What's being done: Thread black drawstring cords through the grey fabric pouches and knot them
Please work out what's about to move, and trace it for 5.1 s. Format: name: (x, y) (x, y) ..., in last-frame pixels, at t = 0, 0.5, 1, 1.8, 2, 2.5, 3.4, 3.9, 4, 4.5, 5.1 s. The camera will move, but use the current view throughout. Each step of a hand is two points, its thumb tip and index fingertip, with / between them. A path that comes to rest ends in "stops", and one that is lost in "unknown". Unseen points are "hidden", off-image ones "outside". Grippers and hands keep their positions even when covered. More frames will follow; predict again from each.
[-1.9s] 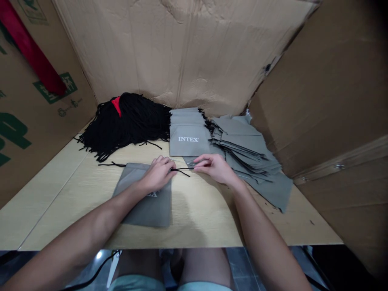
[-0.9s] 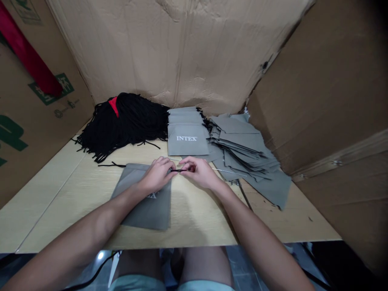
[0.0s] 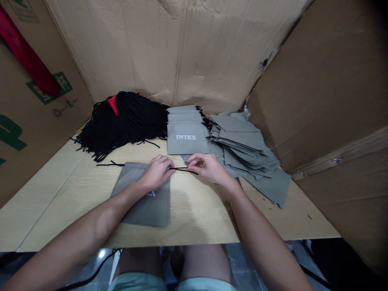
grey INTEX fabric pouch: (142, 194) (143, 194) (143, 194) (144, 195) (144, 196) (147, 196) (148, 191) (149, 191) (150, 192) (151, 197) (151, 199)
left hand: (175, 170)/(174, 169) (175, 170)/(174, 169) (176, 171)/(175, 170) (176, 171)/(175, 170) (177, 170)/(177, 170) (179, 172)/(182, 171) (177, 168)/(181, 168) (179, 170)/(182, 170) (180, 171)/(184, 171) (183, 171)/(187, 170) (183, 168)/(185, 167)
right hand: (188, 168)/(186, 165) (193, 168)/(192, 165) (184, 170)/(182, 169) (187, 167)/(186, 162) (180, 172)/(178, 168) (186, 162)/(182, 163) (179, 168)/(178, 172) (179, 165)/(180, 165) (181, 167)/(181, 165) (182, 169)/(183, 164) (184, 166)/(184, 162)

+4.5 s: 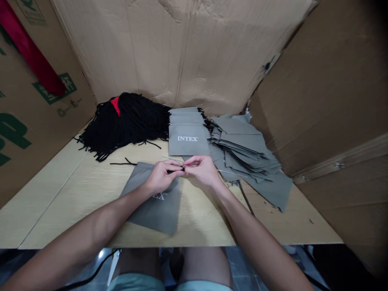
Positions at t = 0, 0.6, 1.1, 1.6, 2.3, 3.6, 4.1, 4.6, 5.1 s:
black drawstring cord: (182, 168) (182, 166) (181, 163) (179, 166) (180, 178) (181, 177) (181, 175) (181, 172) (181, 168)
left hand: (184, 172)/(187, 172) (184, 170)/(186, 168) (183, 167)/(180, 165) (181, 169)/(179, 165) (181, 176)/(178, 181) (178, 178)/(178, 179) (182, 179)/(180, 176) (182, 176)/(183, 171) (183, 173)/(183, 165)
right hand: (183, 170)/(184, 165) (185, 168)/(185, 163) (182, 165)/(183, 163) (181, 167)/(181, 165) (185, 178)/(181, 178) (184, 183)/(181, 178) (185, 166)/(180, 169) (183, 169)/(184, 166) (185, 164)/(187, 159)

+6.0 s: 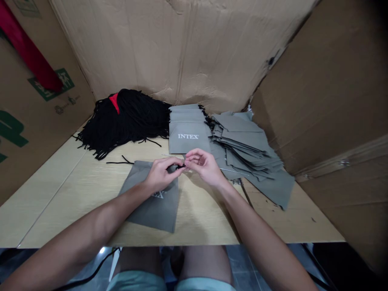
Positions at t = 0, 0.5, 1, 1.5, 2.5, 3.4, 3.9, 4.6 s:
right hand: (184, 163)/(186, 157) (183, 168)/(185, 159) (183, 169)/(184, 165) (184, 167)/(185, 163) (189, 163)/(190, 160) (187, 165)/(191, 161) (184, 168)/(186, 161) (186, 168)/(186, 171)

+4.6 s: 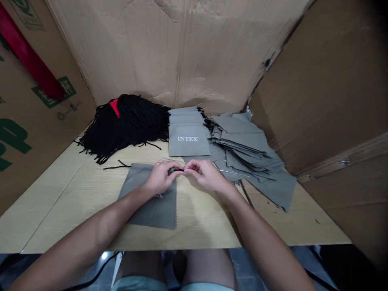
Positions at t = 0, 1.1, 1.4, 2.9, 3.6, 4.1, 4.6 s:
grey INTEX fabric pouch: (149, 196) (161, 193) (160, 192) (173, 202) (178, 206) (182, 219) (183, 220)
black drawstring cord: (179, 170) (150, 148) (138, 161) (158, 159) (172, 146) (177, 158) (180, 164)
left hand: (182, 172)/(183, 170) (151, 152)/(154, 152) (141, 166)/(145, 161) (156, 154)/(165, 155) (173, 164)/(165, 157) (179, 169)/(177, 167) (182, 174)/(181, 171)
right hand: (186, 170)/(185, 173) (187, 166)/(188, 164) (182, 172)/(180, 165) (167, 167)/(167, 159) (168, 153)/(170, 159) (172, 155)/(173, 156) (177, 158)/(180, 153)

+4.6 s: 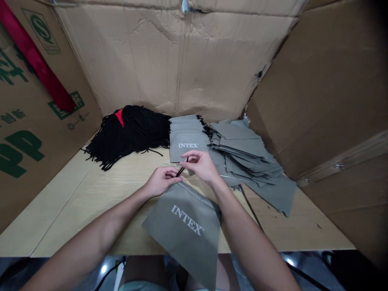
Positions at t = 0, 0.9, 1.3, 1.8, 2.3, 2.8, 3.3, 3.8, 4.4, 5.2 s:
grey INTEX fabric pouch: (185, 225) (183, 225) (179, 216) (178, 218) (178, 214) (148, 215) (151, 212) stops
black drawstring cord: (181, 170) (185, 169) (170, 165) (165, 163) (169, 160) (172, 171) (176, 168) (179, 169) stops
left hand: (183, 180)/(182, 177) (185, 182)/(183, 179) (179, 171)/(175, 168) (176, 169)/(168, 162) (180, 178)/(170, 165) (169, 174)/(170, 170) (178, 185)/(174, 170) (181, 181)/(176, 172) (181, 184)/(176, 173) (183, 185)/(178, 175)
right hand: (178, 164)/(181, 159) (189, 156)/(191, 156) (180, 160)/(180, 156) (173, 174)/(176, 173) (172, 169)/(174, 169) (169, 176)/(176, 175) (173, 168)/(178, 171) (176, 166)/(181, 165) (174, 174)/(178, 164) (180, 163)/(185, 157)

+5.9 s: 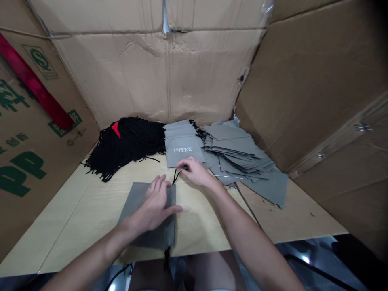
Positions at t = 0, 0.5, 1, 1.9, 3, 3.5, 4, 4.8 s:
grey INTEX fabric pouch: (149, 214) (137, 193) (138, 193) hidden (134, 195) (134, 195) (134, 195) (138, 190)
black drawstring cord: (176, 175) (177, 189) (176, 184) (174, 184) (174, 181) (174, 181) (168, 183) (169, 174)
left hand: (181, 206)/(173, 186) (162, 214)/(164, 190) (162, 214)/(161, 190) unknown
right hand: (182, 170)/(176, 168) (175, 185)/(175, 187) (184, 178)/(183, 181) (182, 183)/(181, 183) (182, 164)/(183, 163) (177, 174)/(176, 173) (172, 184)/(170, 186) (174, 169)/(171, 170)

